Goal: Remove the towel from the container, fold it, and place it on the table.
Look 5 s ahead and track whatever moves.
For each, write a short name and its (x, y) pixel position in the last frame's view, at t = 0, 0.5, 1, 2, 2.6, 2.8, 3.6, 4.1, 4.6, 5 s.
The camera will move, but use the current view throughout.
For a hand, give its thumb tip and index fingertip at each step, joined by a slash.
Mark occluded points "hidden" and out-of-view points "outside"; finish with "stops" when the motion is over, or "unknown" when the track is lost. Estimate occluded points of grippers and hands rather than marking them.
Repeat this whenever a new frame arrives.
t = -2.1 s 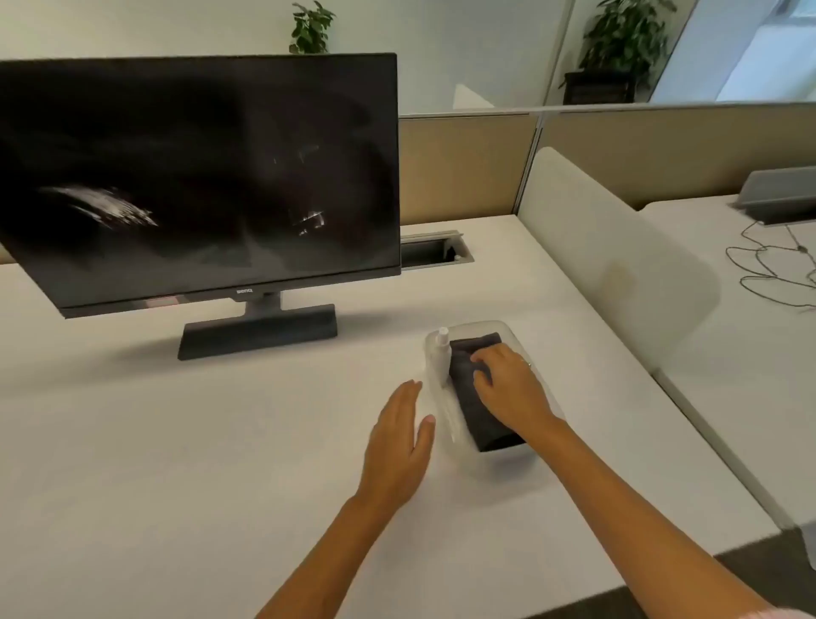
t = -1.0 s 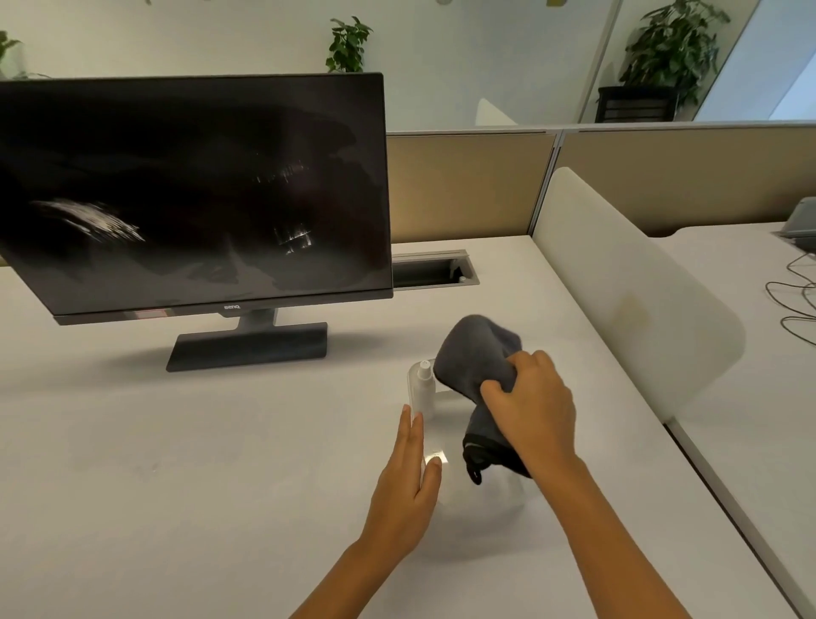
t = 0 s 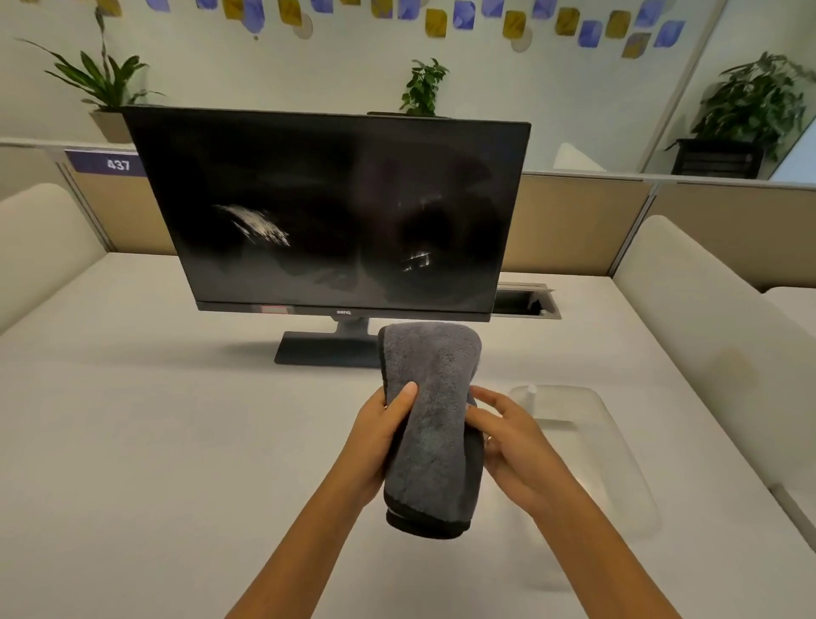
dark gray towel: (431, 428) (275, 466) (222, 458) (306, 470) (316, 476) (313, 472) (318, 474) (317, 474) (311, 475) (315, 481)
left hand: (411, 386)/(414, 382) (246, 424)/(243, 415) (255, 406)/(270, 400) (273, 417)/(270, 399) (303, 504)/(301, 484) (305, 511)/(301, 483) (308, 510)/(302, 483) (309, 516)/(305, 481) (303, 508)/(299, 463) (293, 513)/(286, 464)
right hand: (450, 404)/(456, 386) (351, 430)/(359, 392) (242, 431)/(284, 373) (365, 457)/(373, 442) (366, 489)/(383, 486) (367, 474)/(372, 475) (360, 427)/(370, 427) (366, 465)/(378, 454) (366, 462)/(373, 465) (383, 490)/(381, 486)

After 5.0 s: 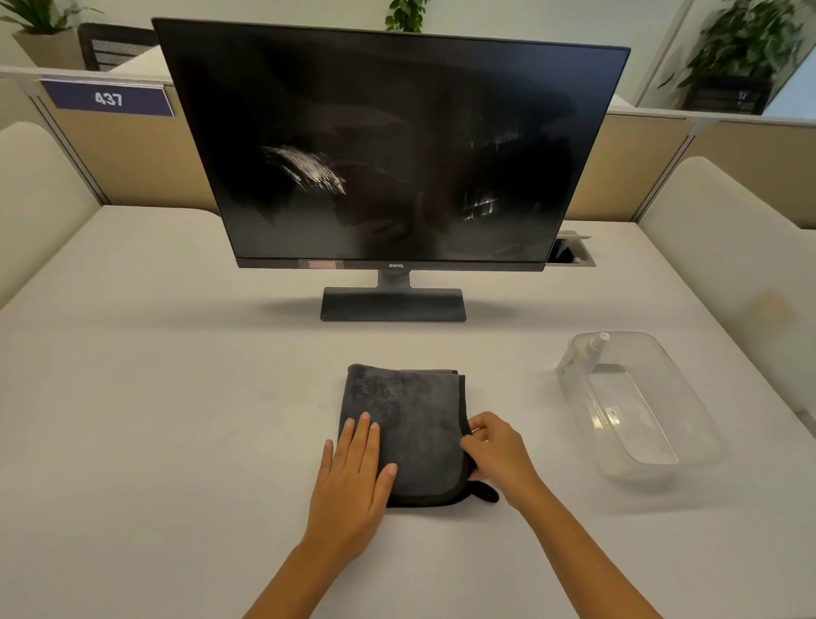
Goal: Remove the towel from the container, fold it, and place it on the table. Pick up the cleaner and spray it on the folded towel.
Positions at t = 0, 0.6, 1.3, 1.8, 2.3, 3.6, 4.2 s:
small white spray bottle: (592, 355) (592, 355) (592, 355) (592, 355) (597, 351) (439, 372) (418, 389)
left hand: (389, 465)/(370, 419) (389, 476)/(372, 439) (376, 402)/(356, 368) (457, 442)/(443, 398) (461, 446)/(444, 411) (425, 401)/(423, 387) (410, 419)/(416, 409)
right hand: (465, 438)/(462, 434) (451, 395)/(445, 368) (441, 397)/(453, 384) (490, 383)/(477, 373) (586, 342)/(599, 337) (464, 346)/(457, 327) (434, 357)/(437, 321)

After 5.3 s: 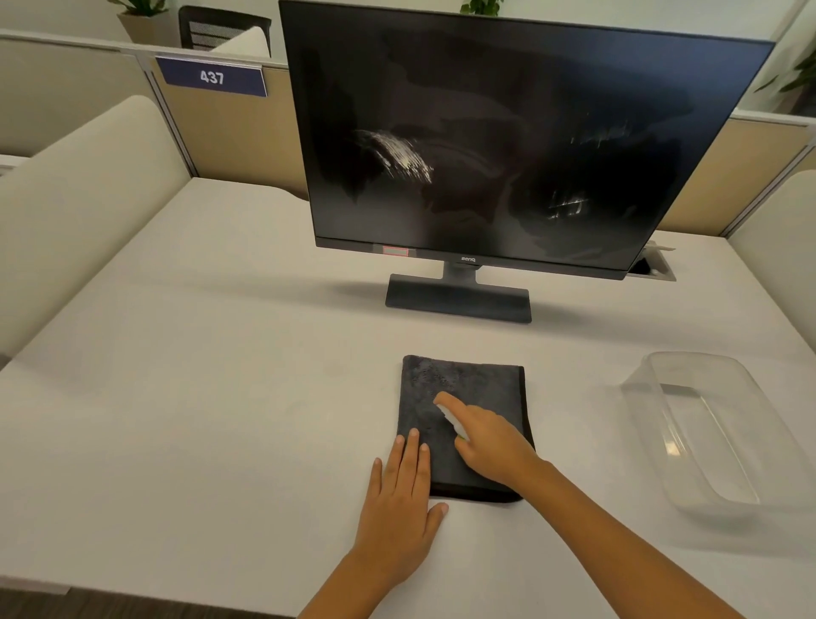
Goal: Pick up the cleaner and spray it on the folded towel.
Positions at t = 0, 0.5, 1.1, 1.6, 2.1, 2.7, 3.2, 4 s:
small white spray bottle: (455, 422) (448, 402) (451, 402) (445, 378) (449, 366) (446, 359) (479, 369) (549, 373)
left hand: (441, 515)/(418, 458) (443, 520)/(420, 463) (445, 519)/(420, 462) (449, 519)/(422, 462) (449, 519)/(423, 463) (448, 518)/(422, 462) (447, 519)/(421, 463) (444, 481)/(427, 438)
right hand: (452, 428)/(437, 387) (447, 408)/(432, 367) (450, 412)/(431, 370) (440, 383)/(428, 348) (442, 374)/(433, 336) (441, 366)/(435, 333) (470, 377)/(467, 342) (534, 365)/(547, 353)

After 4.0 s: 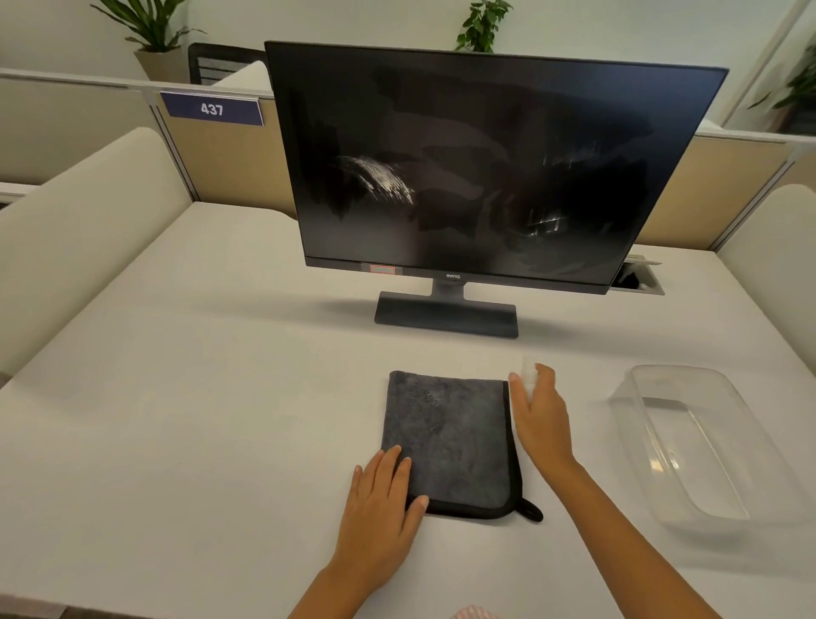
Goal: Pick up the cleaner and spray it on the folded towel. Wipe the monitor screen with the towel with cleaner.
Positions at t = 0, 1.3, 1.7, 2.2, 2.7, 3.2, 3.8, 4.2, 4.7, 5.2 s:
dark gray towel: (450, 444) (449, 426) (432, 398) (373, 376) (377, 272) (347, 148) (356, 197) (353, 187) (349, 134) (367, 224)
small white spray bottle: (529, 384) hidden (569, 407) stops
left hand: (423, 493)/(408, 451) (426, 366)/(435, 376) (406, 326)/(408, 341) (361, 308)/(361, 313) (273, 148)/(280, 149) (268, 131)/(307, 148) (272, 139)/(305, 147) (272, 138)/(307, 146) (269, 138)/(304, 145) (278, 146)/(308, 155)
right hand: (513, 376)/(527, 364) (529, 374)/(535, 360) (470, 342)/(449, 342) (375, 337)/(363, 325) (377, 215)/(391, 199) (295, 110)/(320, 89) (296, 170)/(306, 138) (295, 161)/(301, 123) (285, 106)/(280, 59) (312, 209)/(307, 165)

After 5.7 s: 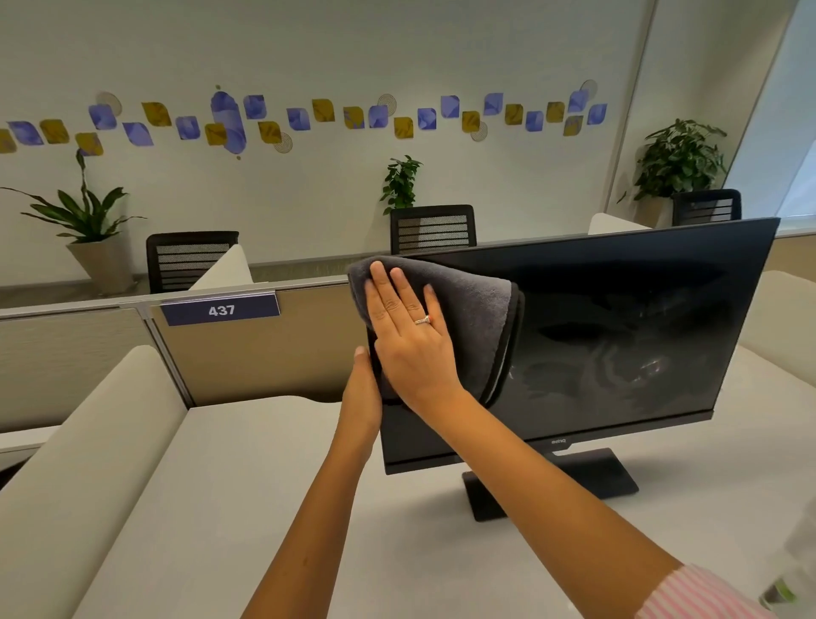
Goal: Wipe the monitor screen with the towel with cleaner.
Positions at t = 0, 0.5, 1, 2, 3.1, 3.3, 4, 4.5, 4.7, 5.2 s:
dark gray towel: (440, 332) (573, 314) (448, 328) (617, 309) (706, 303) (717, 303) (543, 325) (634, 347) (675, 322) (576, 339)
left hand: (366, 346)/(388, 343) (364, 354)/(373, 356) (363, 355)/(376, 352) (436, 269)/(417, 247) (502, 261)/(484, 239) (499, 266)/(485, 238) (479, 256)/(479, 235) (475, 254)/(486, 237) stops
right hand: (384, 319)/(383, 275) (526, 299)/(536, 253) (391, 326)/(377, 286) (570, 288)/(596, 245) (671, 279)/(703, 238) (691, 275)/(727, 238) (487, 321)/(477, 281) (585, 343)/(587, 295) (634, 297)/(663, 256) (525, 348)/(508, 312)

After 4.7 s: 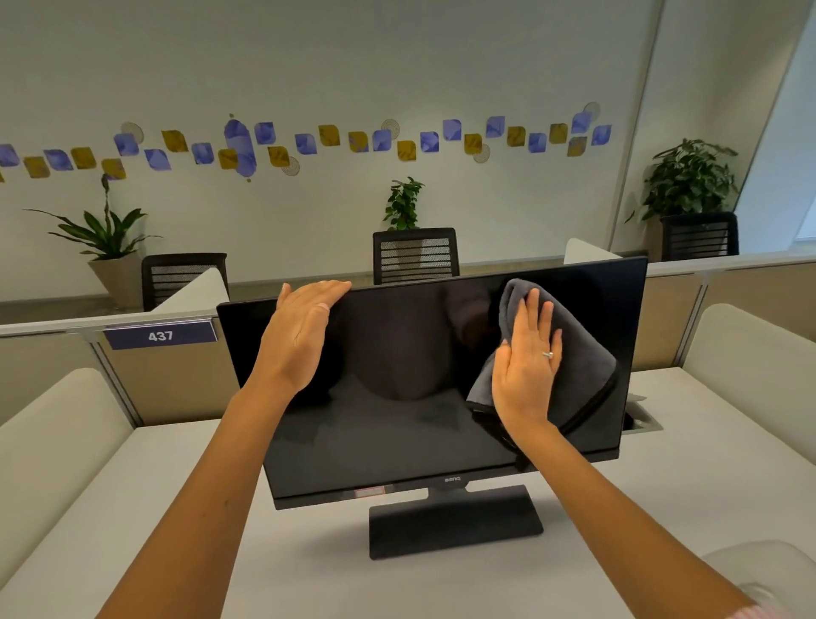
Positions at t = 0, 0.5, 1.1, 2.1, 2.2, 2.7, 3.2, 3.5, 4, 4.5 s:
dark gray towel: (542, 365) (446, 379) (576, 383) (590, 346) (570, 345) (627, 348) (633, 377) (626, 393) (549, 353) (612, 394)
left hand: (312, 300)/(346, 281) (311, 298)/(343, 282) (366, 304)/(373, 276) (454, 305)/(464, 270) (453, 305)/(463, 269) stops
right hand: (506, 338)/(530, 299) (396, 386)/(375, 351) (538, 366)/(552, 324) (538, 329)/(548, 289) (514, 334)/(514, 293) (591, 318)/(609, 274) (600, 348)/(632, 318) (596, 359)/(628, 330) (496, 349)/(488, 306) (568, 384)/(574, 338)

